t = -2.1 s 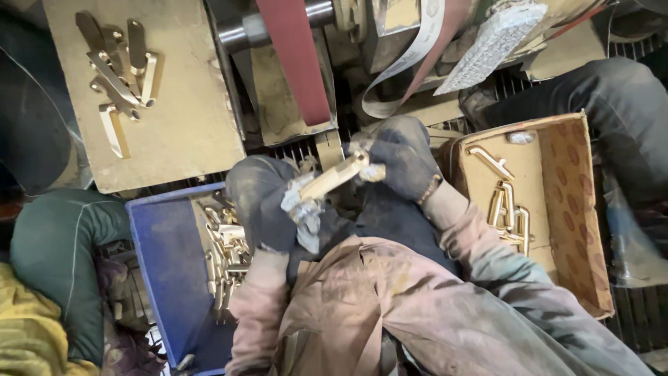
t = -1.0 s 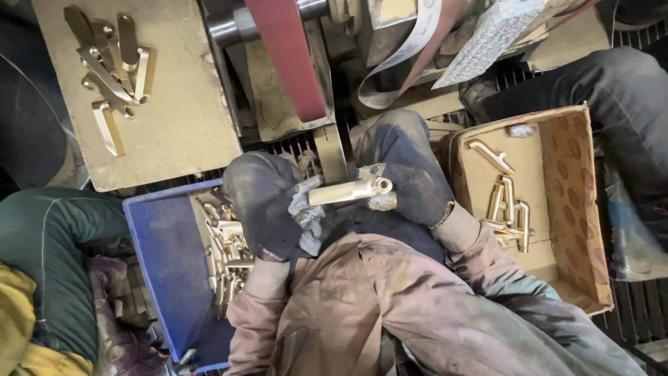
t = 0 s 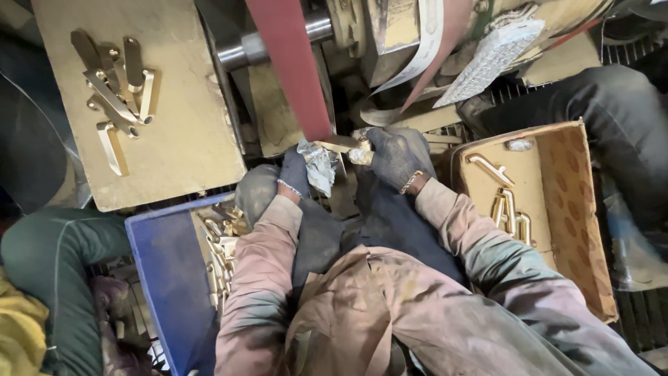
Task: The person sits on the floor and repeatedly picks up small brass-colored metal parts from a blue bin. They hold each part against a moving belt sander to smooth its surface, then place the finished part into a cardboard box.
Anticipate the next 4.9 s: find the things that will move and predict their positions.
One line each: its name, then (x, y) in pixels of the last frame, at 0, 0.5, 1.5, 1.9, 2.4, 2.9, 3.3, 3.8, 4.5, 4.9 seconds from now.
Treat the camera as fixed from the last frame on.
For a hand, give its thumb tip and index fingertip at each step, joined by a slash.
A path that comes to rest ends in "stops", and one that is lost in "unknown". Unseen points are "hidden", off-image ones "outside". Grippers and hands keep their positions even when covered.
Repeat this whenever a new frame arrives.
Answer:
brass lever handle: (336, 145) (323, 145) (330, 136) (337, 140) (332, 137) (359, 198) (359, 225) (362, 227) (348, 176) (337, 147)
light blue-gray rag: (318, 166) (307, 166) (315, 164) (325, 164) (317, 164) (323, 218) (320, 245) (322, 248) (314, 196) (317, 170)
left hand: (315, 150)/(318, 142) (298, 150)/(302, 143) (307, 146)/(312, 141) (318, 149)/(320, 143) (303, 143)/(309, 137) (318, 194)/(321, 187) (295, 215)/(291, 203) (301, 220)/(294, 206) (316, 181)/(319, 172) (312, 151)/(317, 149)
right hand: (353, 155)/(359, 134) (331, 149)/(337, 132) (343, 140)/(346, 134) (354, 139)/(358, 139) (343, 138)/(342, 136) (388, 219)/(385, 192) (388, 247)/(383, 212) (388, 249)/(383, 212) (371, 193)/(373, 167) (357, 154)/(365, 142)

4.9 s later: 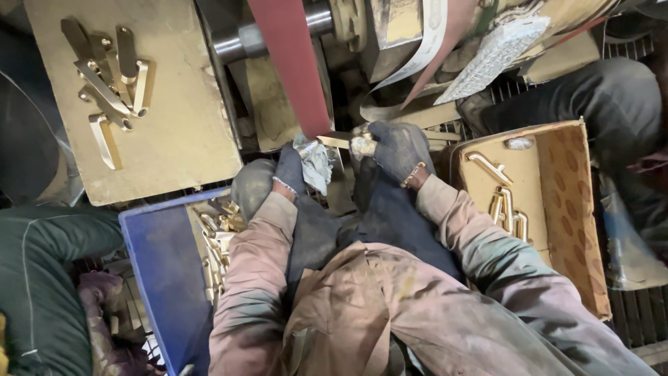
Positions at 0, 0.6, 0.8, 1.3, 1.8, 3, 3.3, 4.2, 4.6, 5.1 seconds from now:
brass lever handle: (335, 140) (328, 160) (326, 154) (327, 156) (326, 169) (201, 231) (243, 245) hidden hidden hidden
light blue-gray rag: (315, 163) (308, 172) (308, 165) (311, 164) (305, 179) (194, 257) (246, 259) (239, 243) (205, 210) (145, 179)
left hand: (311, 143)/(315, 141) (311, 158)/(312, 146) (311, 151)/(312, 140) (314, 144)/(316, 138) (309, 167)/(311, 155) (182, 248)/(174, 249) (231, 246)/(239, 251) (227, 232)/(229, 232) (192, 208)/(189, 206) (125, 168)/(111, 164)
right hand: (356, 146)/(364, 135) (339, 185)/(345, 170) (334, 181)/(340, 166) (334, 181)/(339, 170) (337, 197)/(331, 179) (335, 194)/(335, 181) (329, 191)/(332, 177) (330, 191)/(337, 176) (330, 190)/(328, 175) (326, 187)/(326, 172)

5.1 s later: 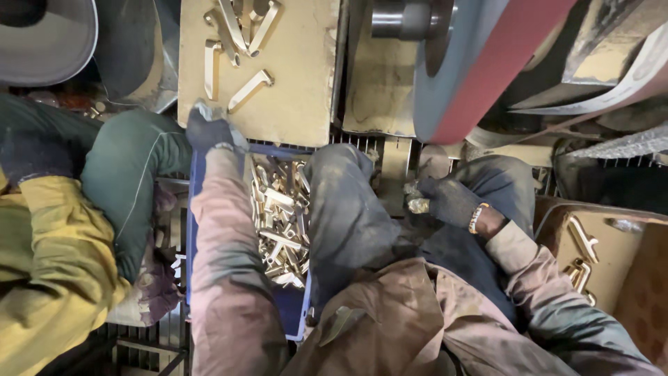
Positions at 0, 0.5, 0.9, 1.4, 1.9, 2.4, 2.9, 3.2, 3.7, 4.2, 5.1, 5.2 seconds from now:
brass lever handle: (210, 69) (208, 67) (216, 119) (288, 203) (407, 232) (431, 205) (433, 202) (414, 223) (415, 225) (411, 156) (409, 150) (409, 148)
light blue-gray rag: (230, 131) (225, 115) (218, 155) (265, 247) (351, 246) (327, 225) (342, 222) (377, 236) (378, 234) (376, 171) (376, 162) (377, 161)
left hand: (217, 114)/(207, 106) (211, 94)/(204, 89) (204, 138)/(205, 137) (259, 226)/(270, 216) (358, 228)/(366, 213) (343, 222)/(323, 193) (348, 224)/(340, 202) (380, 225)/(377, 203) (376, 218)/(379, 199) (385, 164)/(389, 146) (375, 146)/(381, 142) (379, 146)/(385, 139)
right hand: (412, 206)/(413, 190) (412, 203)/(417, 192) (417, 199)/(424, 186) (417, 215)/(414, 197) (424, 254)/(414, 209) (454, 216)/(448, 193) (458, 211)/(458, 194) (445, 229)/(434, 209) (446, 237)/(440, 207) (442, 163)/(437, 155) (433, 150)/(428, 145) (435, 151)/(431, 145)

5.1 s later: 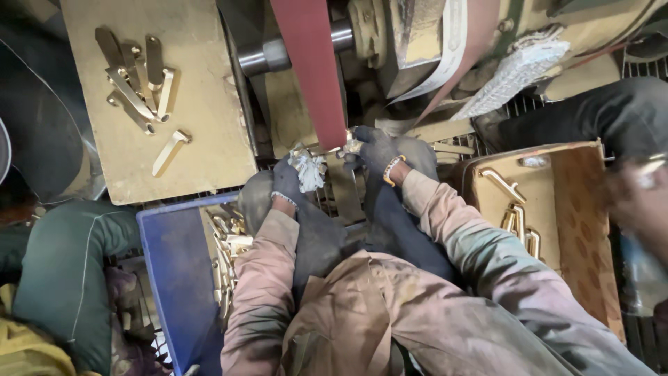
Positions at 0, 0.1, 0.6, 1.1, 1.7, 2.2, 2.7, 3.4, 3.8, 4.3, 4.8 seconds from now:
brass lever handle: (330, 149) (328, 148) (352, 222) (360, 234) (359, 236) (360, 223) (356, 163) (344, 147) (335, 142) (342, 145) (347, 142)
light blue-gray rag: (308, 169) (305, 168) (323, 245) (327, 254) (324, 253) (325, 242) (329, 181) (324, 165) (316, 161) (324, 164) (327, 161)
left hand: (301, 155)/(306, 149) (302, 155)/(306, 146) (312, 231)/(311, 214) (318, 247)/(319, 230) (317, 247)/(317, 229) (320, 231)/(319, 214) (332, 168)/(338, 159) (316, 149)/(325, 139) (306, 147)/(317, 139) (313, 149)/(321, 137) (326, 151)/(327, 142)
right hand: (346, 144)/(342, 140) (347, 144)/(343, 139) (380, 218)/(366, 190) (391, 232)/(373, 199) (388, 243)/(374, 209) (386, 233)/(380, 206) (376, 174)/(389, 161) (360, 150)/(368, 136) (350, 143)/(358, 130) (359, 148)/(366, 132) (365, 144)/(371, 136)

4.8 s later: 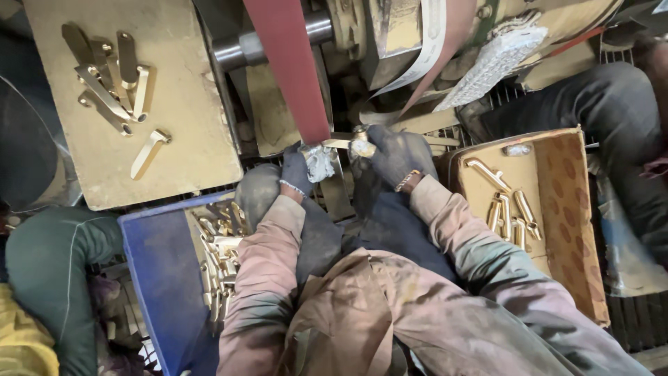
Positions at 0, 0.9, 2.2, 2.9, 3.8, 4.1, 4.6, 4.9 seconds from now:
brass lever handle: (338, 142) (340, 141) (362, 210) (362, 231) (337, 186) (331, 169) stops
light blue-gray rag: (318, 162) (322, 162) (323, 231) (320, 252) (315, 198) (312, 176) stops
left hand: (317, 152)/(318, 143) (316, 145)/(319, 138) (327, 220)/(332, 200) (300, 229)/(295, 207) (323, 196)/(324, 175) (319, 165)/(320, 156) (318, 158)/(320, 153) (318, 165)/(317, 152)
right hand: (356, 144)/(362, 136) (362, 143)/(367, 141) (389, 221)/(387, 192) (390, 243)/(381, 212) (345, 214)/(349, 198) (335, 196)/(344, 182) (330, 198)/(337, 185) (334, 201)/(336, 187)

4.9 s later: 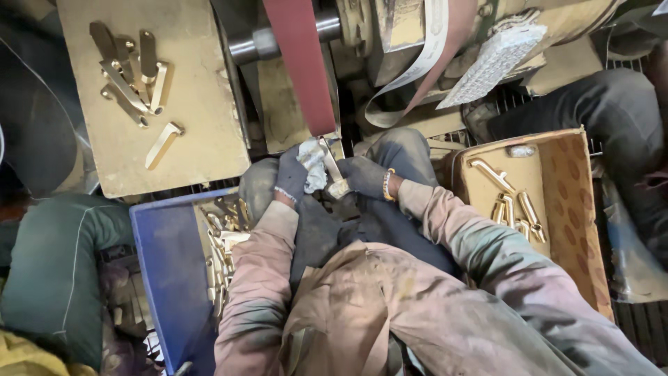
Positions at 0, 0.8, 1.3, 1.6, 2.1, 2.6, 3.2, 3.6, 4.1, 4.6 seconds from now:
brass lever handle: (331, 164) (316, 220) (207, 237) (240, 253) hidden hidden hidden hidden hidden hidden
brass lever handle: (162, 143) (162, 143) (162, 143) (162, 143) (162, 143) (162, 143) (166, 137) (198, 171) (261, 207) (350, 206)
light blue-gray rag: (312, 165) (298, 233) (199, 256) (239, 264) (248, 258) (204, 211) (161, 162) (195, 201) (234, 254) (296, 238)
left hand: (320, 156)/(319, 144) (312, 232)/(296, 212) (195, 246)/(184, 245) (228, 253)/(223, 262) (239, 246)/(237, 253) (196, 205)/(181, 200) (160, 167)/(155, 160) (190, 197)/(178, 194) (235, 246)/(228, 230) (290, 222)/(288, 204)
right hand: (334, 191)/(336, 178) (329, 225)/(320, 206) (335, 201)/(339, 184) (335, 201)/(340, 185) (334, 198)/(341, 180) (334, 198)/(339, 184) (339, 200)/(344, 183) (338, 195)/(340, 182) (335, 213)/(322, 184) (368, 218)/(359, 194)

